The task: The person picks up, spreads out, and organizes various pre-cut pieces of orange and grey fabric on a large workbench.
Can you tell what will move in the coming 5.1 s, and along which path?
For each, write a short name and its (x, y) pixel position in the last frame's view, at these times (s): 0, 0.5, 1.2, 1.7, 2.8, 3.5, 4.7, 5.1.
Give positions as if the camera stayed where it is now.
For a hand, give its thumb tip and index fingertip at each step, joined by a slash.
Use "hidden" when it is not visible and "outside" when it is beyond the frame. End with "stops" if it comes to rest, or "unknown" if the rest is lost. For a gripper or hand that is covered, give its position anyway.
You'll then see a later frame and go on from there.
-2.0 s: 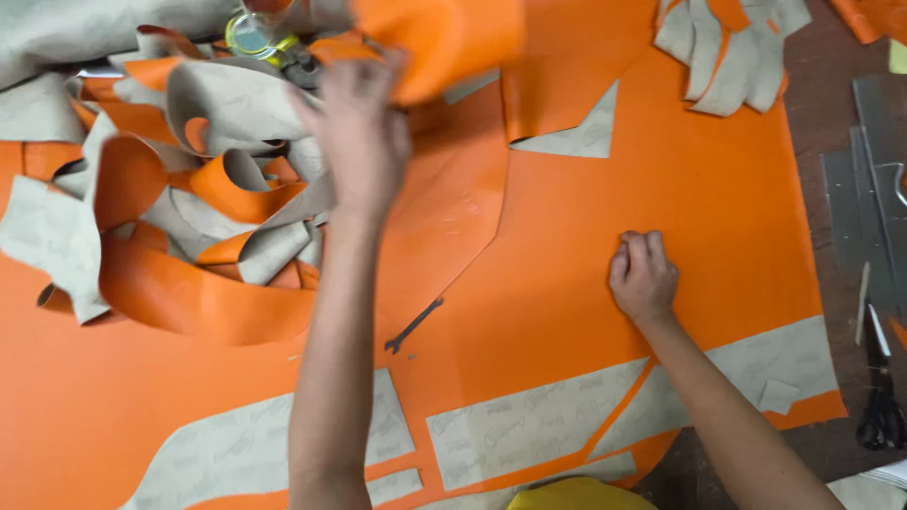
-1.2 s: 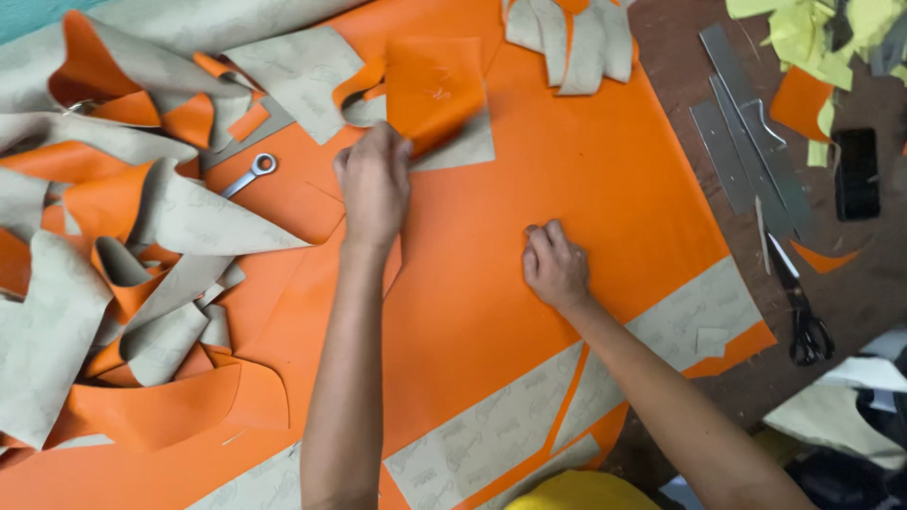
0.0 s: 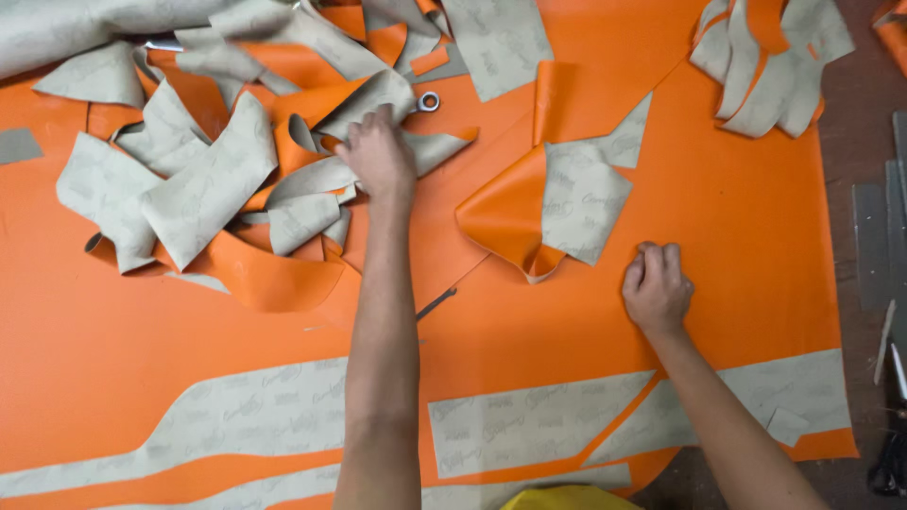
long curled grey and orange fabric piece: (380, 120) (517, 88) (513, 96) stops
tapered fabric panel with rounded end: hidden hidden (255, 44) (345, 30) (549, 283) (611, 295) (663, 287) (648, 300)
left hand: (398, 133)/(385, 96) (544, 123)/(549, 87) (232, 15)/(214, 6) outside (471, 307)/(429, 283) (465, 324)/(451, 301) (545, 381)/(549, 385) (560, 418)/(554, 394)
right hand: (641, 259)/(642, 249) (630, 259)/(632, 248) (640, 253)/(644, 243) (647, 257)/(650, 247) (674, 305)/(671, 258) (806, 302)/(805, 277) (890, 304)/(890, 297) (882, 322)/(877, 298)

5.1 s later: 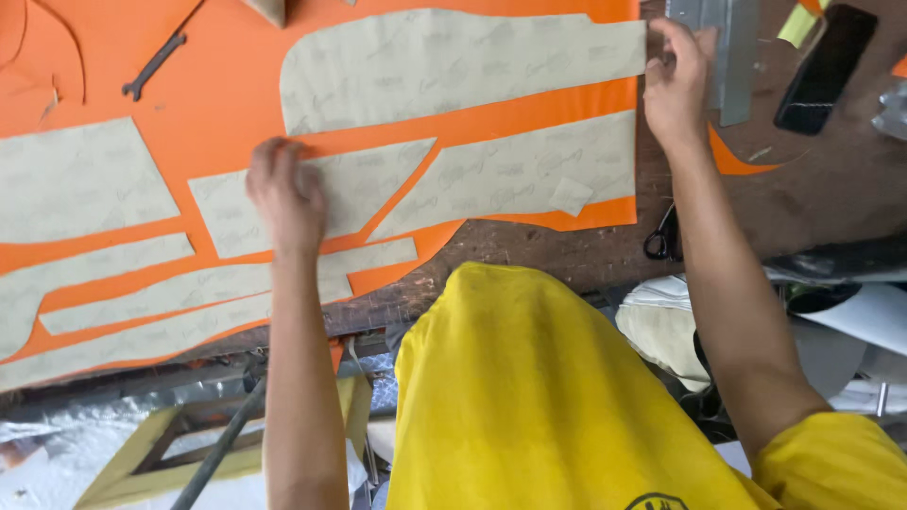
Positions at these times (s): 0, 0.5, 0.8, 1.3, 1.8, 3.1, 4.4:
tapered fabric panel with rounded end: (453, 68) (449, 59) (449, 59) (449, 59) (449, 59) (312, 38) hidden
grey panel with one slanted end: (305, 198) (315, 205) (313, 206) (318, 205) (315, 207) (343, 184) (343, 184)
grey panel with pointed end: (517, 174) (516, 163) (516, 164) (509, 171) (509, 166) (525, 138) (525, 138)
left hand: (311, 178)/(300, 152) (375, 211)/(343, 174) (375, 208)/(340, 171) (378, 216)/(342, 181) (370, 203)/(337, 168) (245, 90)/(196, 42) outside
right hand: (650, 69)/(645, 34) (535, 143)/(526, 108) (532, 146)/(525, 110) (538, 145)/(533, 109) (562, 122)/(558, 87) (521, 72)/(527, 51) outside

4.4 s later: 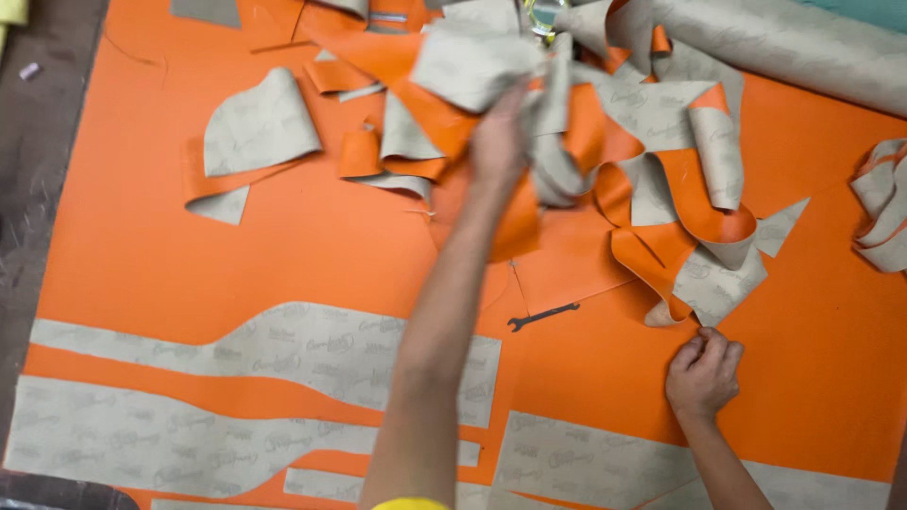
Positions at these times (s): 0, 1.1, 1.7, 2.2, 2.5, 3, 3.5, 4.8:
bunch of orange and grey fabric pieces: (482, 99) (620, 168) stops
flared orange fabric panel: hidden (438, 146) (523, 136) (607, 160) stops
long wavy orange fabric piece: hidden hidden hidden (436, 151) (407, 134) (354, 104) (446, 142) (429, 189)
small pointed orange and grey fabric piece: hidden (576, 236) (576, 236) (576, 236) (576, 236) (576, 236) (576, 236) (632, 240)
left hand: (509, 101)/(518, 79) (441, 183)/(406, 157) (578, 129)/(554, 96) (415, 198)/(381, 146) unknown

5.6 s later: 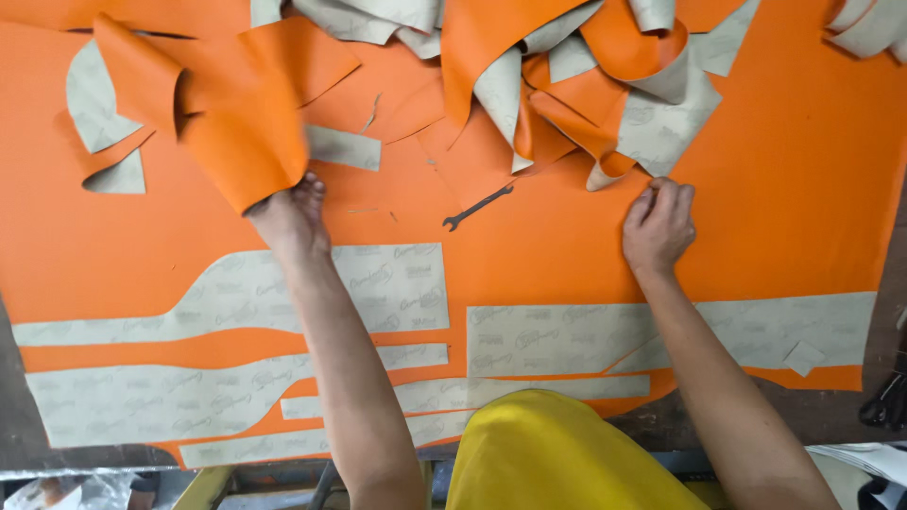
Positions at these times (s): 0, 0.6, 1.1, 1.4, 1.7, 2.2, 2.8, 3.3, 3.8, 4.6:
small pointed orange and grey fabric piece: (252, 142) (386, 193) (356, 173) (373, 155) (389, 146) hidden hidden hidden hidden hidden
broad orange and grey fabric strip: hidden hidden hidden hidden hidden (149, 72) (152, 121) stops
blade-shaped orange and grey fabric strip: hidden hidden hidden hidden hidden outside outside outside (553, 145) (528, 149)
left hand: (276, 166)/(267, 162) (315, 236)/(312, 215) (344, 189)/(335, 168) (426, 130)/(427, 101) (479, 103)/(460, 76) (8, 118)/outside outside outside (459, 192)/(480, 154) (426, 146)/(394, 121)
right hand: (646, 192)/(655, 182) (648, 206)/(654, 200) (654, 218)/(663, 209) (655, 219)/(663, 209) (653, 216)/(662, 205) (647, 214)/(656, 204) (632, 213)/(643, 204) (635, 218)/(645, 211) (626, 214)/(634, 207) (627, 218)/(635, 210)

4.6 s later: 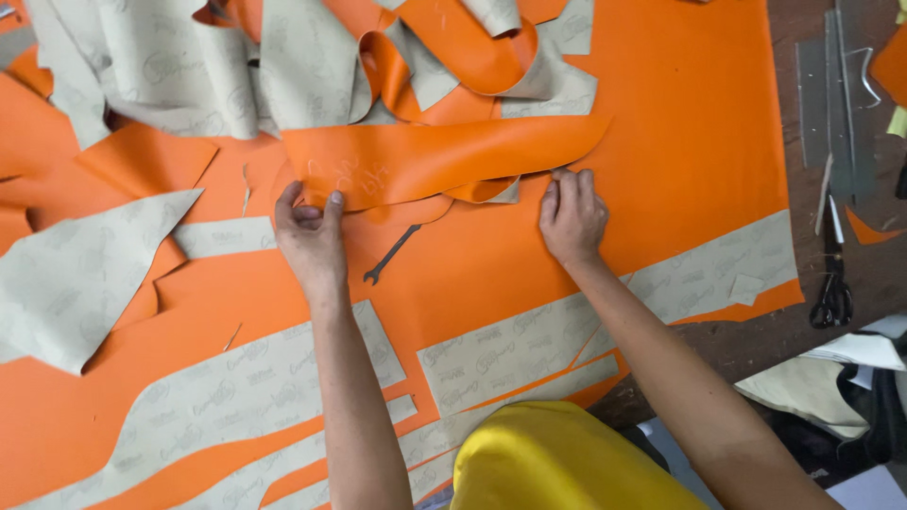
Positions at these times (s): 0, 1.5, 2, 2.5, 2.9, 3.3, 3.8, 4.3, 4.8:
bunch of orange and grey fabric pieces: (213, 64) (213, 64) (104, 84) (67, 98) (67, 98) (66, 75) (102, 96) (50, 163) (98, 212)
blade-shaped orange and grey fabric strip: (432, 160) (108, 248) hidden hidden hidden hidden hidden hidden hidden
left hand: (336, 197)/(296, 185) (321, 166)/(234, 117) (66, 152)/(31, 96) (60, 169)/outside (166, 126)/(116, 57) (119, 124)/(102, 88) (114, 70)/(105, 28) (80, 60)/(55, 27) outside
right hand: (551, 185)/(556, 175) (547, 188)/(550, 178) (548, 189)/(552, 178) (544, 186)/(548, 174) (540, 179)/(544, 168) (538, 177)/(542, 167) (536, 174)/(541, 164) (531, 175)/(535, 164) (531, 170)/(533, 159)

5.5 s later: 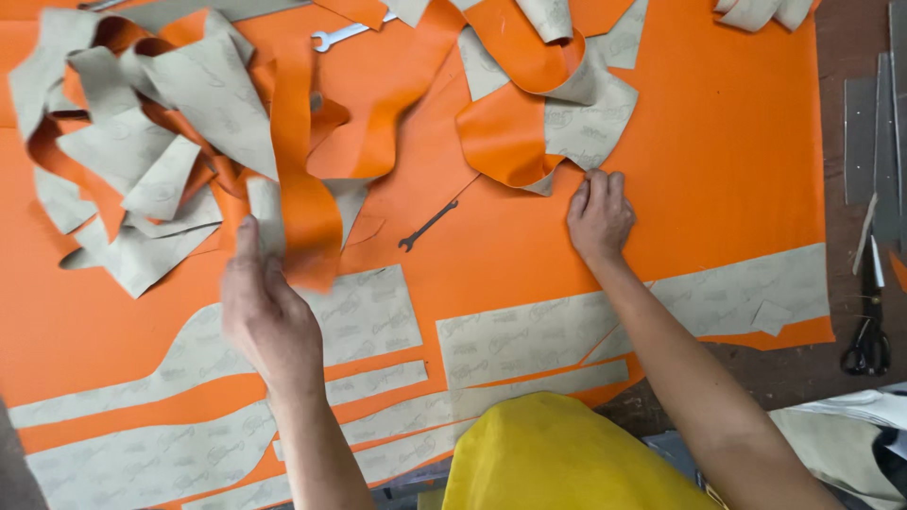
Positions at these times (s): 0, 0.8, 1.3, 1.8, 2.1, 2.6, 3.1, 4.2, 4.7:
T-shaped grey and orange fabric piece: (291, 191) (415, 385) (605, 372) (503, 268) (539, 281) (622, 286) (644, 277) (584, 270) (584, 270)
left hand: (274, 258)/(256, 223) (367, 407)/(339, 392) (437, 311)/(463, 296) (392, 322)/(404, 301) (404, 273)/(385, 262) (448, 272)/(439, 244) (450, 262)/(453, 238) (431, 141)/(411, 96) (440, 348)/(442, 330)
right hand: (584, 186)/(590, 176) (457, 351)/(446, 302) (695, 291)/(686, 260) (715, 259)/(711, 231) (652, 304)/(655, 278) (850, 215)/(838, 202) (775, 227)/(784, 207) unknown

